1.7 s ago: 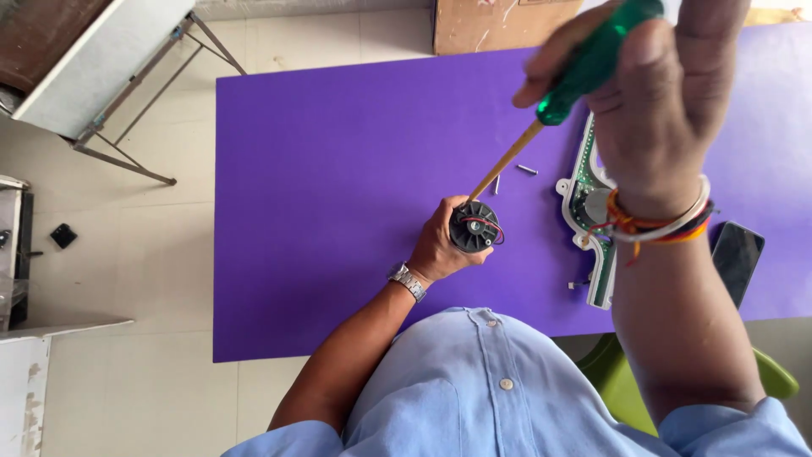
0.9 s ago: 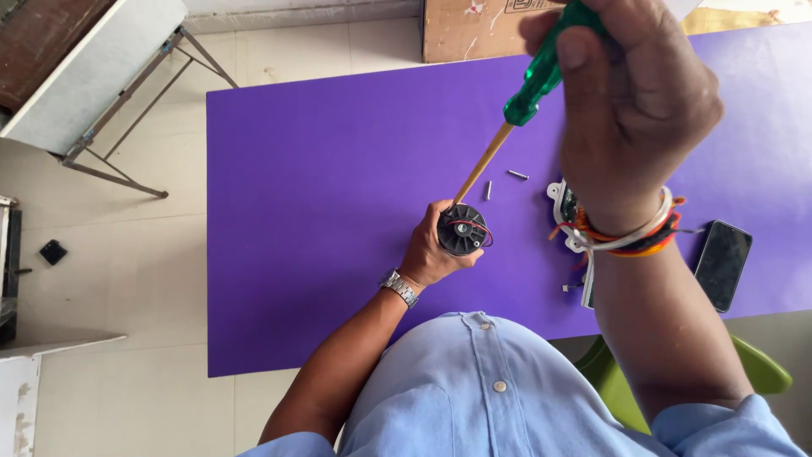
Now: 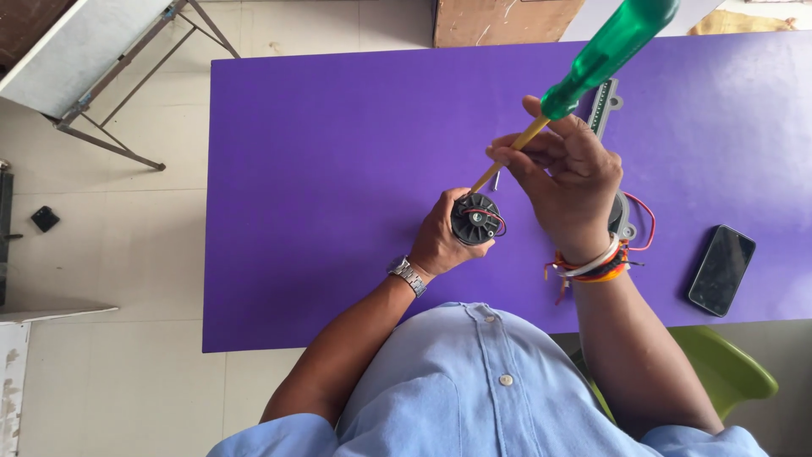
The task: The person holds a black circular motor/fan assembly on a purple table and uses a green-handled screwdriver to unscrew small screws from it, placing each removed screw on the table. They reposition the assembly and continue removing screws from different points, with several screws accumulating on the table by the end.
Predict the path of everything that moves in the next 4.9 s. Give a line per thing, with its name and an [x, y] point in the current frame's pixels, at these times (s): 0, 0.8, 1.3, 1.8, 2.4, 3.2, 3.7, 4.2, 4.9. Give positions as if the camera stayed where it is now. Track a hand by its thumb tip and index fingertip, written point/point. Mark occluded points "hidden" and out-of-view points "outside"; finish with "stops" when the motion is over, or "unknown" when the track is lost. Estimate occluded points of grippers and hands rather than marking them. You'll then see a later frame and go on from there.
green-handled screwdriver: [534, 128] [540, 132] [521, 130] [514, 125] [523, 121] [511, 119] [504, 121] [527, 122] [532, 116]
right hand: [504, 149]/[531, 101] [505, 154]/[518, 131] [490, 155]/[508, 117] [491, 152]/[501, 110] [492, 155]/[496, 124] [479, 149]/[489, 122] [479, 151]/[493, 119] [497, 145]/[513, 93] [495, 154]/[499, 123]

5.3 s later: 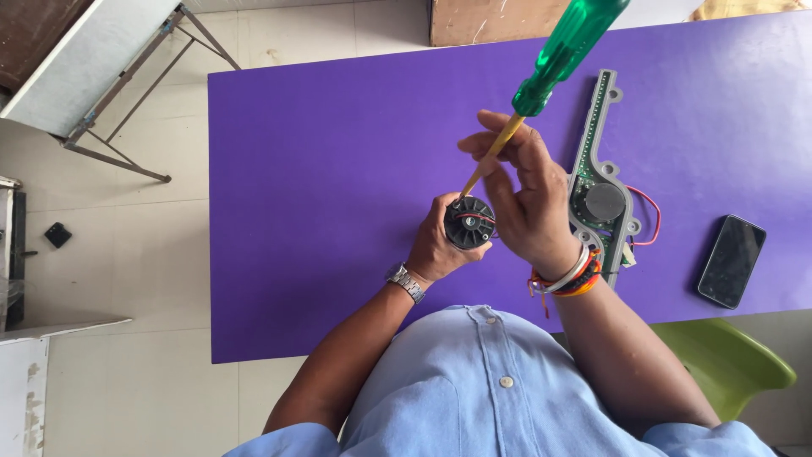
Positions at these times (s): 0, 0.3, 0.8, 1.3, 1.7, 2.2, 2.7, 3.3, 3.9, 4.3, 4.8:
green-handled screwdriver: [510, 128] [502, 139] [517, 133] [638, 89] [520, 205] [514, 193] [504, 175] stops
long metal screw: hidden hidden hidden [457, 207] [456, 209] [456, 205] [456, 207] [455, 209] [466, 202] [473, 183] [448, 154]
right hand: [479, 163]/[485, 124] [478, 168]/[486, 139] [476, 169]/[484, 131] [591, 116]/[619, 77] [514, 223]/[522, 210] [492, 179]/[499, 177] [457, 209]/[467, 207] [463, 207]/[467, 197] [476, 199]/[476, 186] [499, 173]/[502, 159] [483, 149]/[482, 147]

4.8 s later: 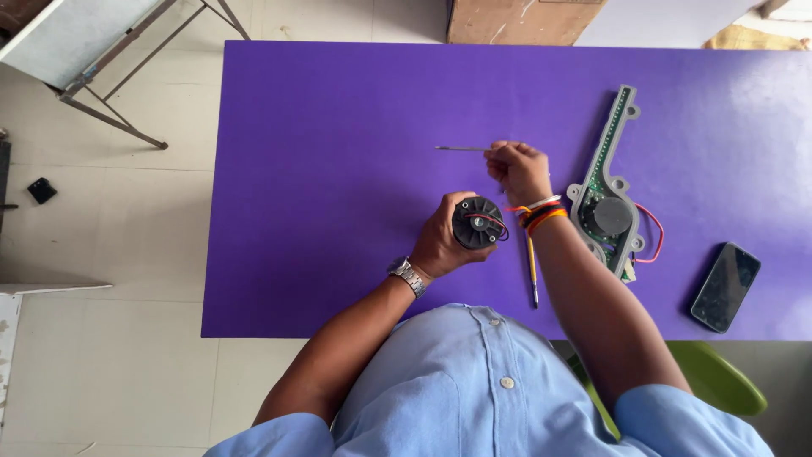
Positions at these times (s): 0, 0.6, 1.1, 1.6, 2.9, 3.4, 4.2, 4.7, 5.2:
green-handled screwdriver: [530, 244] [530, 244] [530, 244] [530, 244] [530, 244] [530, 244] [526, 202] [672, 142] [634, 184]
long metal screw: [463, 149] [444, 163] stops
small metal washer: [464, 204] [477, 214] hidden hidden hidden [448, 154] stops
left hand: [494, 250]/[472, 195] [495, 257]/[483, 202] [494, 253]/[458, 180] [492, 252]/[445, 170] [491, 246]/[473, 191] stops
right hand: [498, 148]/[497, 145] [471, 175]/[472, 168] [474, 209]/[477, 201] [474, 205]/[462, 200] [454, 157]/[452, 155] [473, 161]/[472, 155] [527, 257]/[537, 257] [605, 200]/[595, 197] [638, 186]/[583, 178]

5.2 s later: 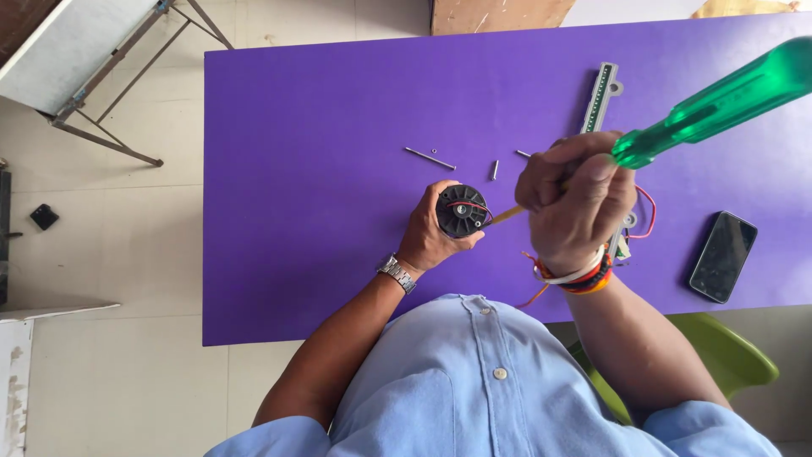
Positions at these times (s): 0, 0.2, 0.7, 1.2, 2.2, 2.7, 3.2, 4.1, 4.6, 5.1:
black round motor assembly: [461, 211] [460, 211] [441, 194] [438, 189] [436, 172] [440, 175] [440, 178] stops
green-handled screwdriver: [586, 169] [570, 169] [606, 157] [560, 146] [500, 135] [514, 105] [507, 128] [503, 136] [502, 142] [485, 135]
left hand: [483, 237]/[458, 186] [482, 234]/[457, 186] [470, 210]/[435, 170] [464, 206]/[432, 165] [464, 189]/[428, 149] [467, 195]/[432, 152] stops
right hand: [612, 167]/[559, 164] [581, 167]/[540, 157] [609, 154]/[560, 148] [581, 126]/[533, 123] [481, 100]/[466, 86] [564, 26]/outside outside/[554, 56] outside/[567, 41] [612, 10]/[524, 43] outside/[493, 52]

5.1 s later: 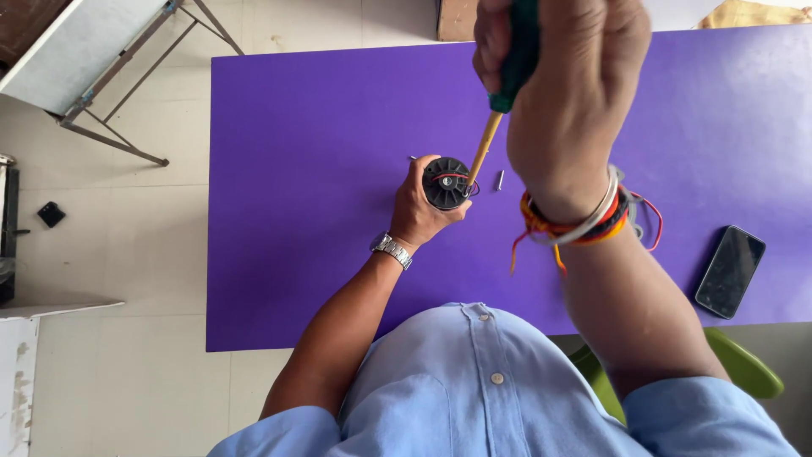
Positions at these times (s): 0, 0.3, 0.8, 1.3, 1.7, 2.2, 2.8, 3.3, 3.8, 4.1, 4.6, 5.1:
black round motor assembly: [447, 183] [447, 184] [469, 195] [450, 181] stops
green-handled screwdriver: [494, 122] [496, 118] [498, 143] [492, 121] [521, 120] [495, 111] [505, 101] [504, 123] [530, 113] [499, 178] [511, 157] [522, 134]
left hand: [469, 199]/[439, 159] [469, 202]/[439, 161] [487, 210]/[464, 168] [475, 197]/[440, 156] [473, 202]/[440, 160] stops
right hand: outside/[503, 42] outside/[514, 35] [515, 61]/[501, 46] [588, 13]/[530, 23] outside/[613, 15] [609, 45]/outside [636, 2]/[569, 32] [641, 14]/[541, 54] [725, 12]/[592, 79] [680, 100]/[593, 173] [786, 4]/[594, 79] outside/[605, 36]

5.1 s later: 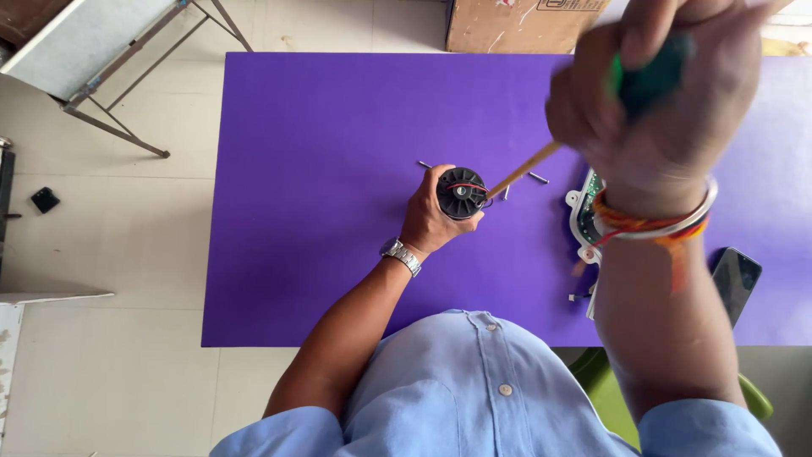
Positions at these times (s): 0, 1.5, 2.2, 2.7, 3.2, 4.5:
green-handled screwdriver: [549, 149] [562, 149] [525, 163] [540, 176] [547, 159] [552, 165]
right hand: outside/[644, 59] [656, 46]/[675, 45] [633, 63]/[687, 48] [705, 98]/[644, 149] [811, 23]/[631, 89] [779, 19]/[675, 120]

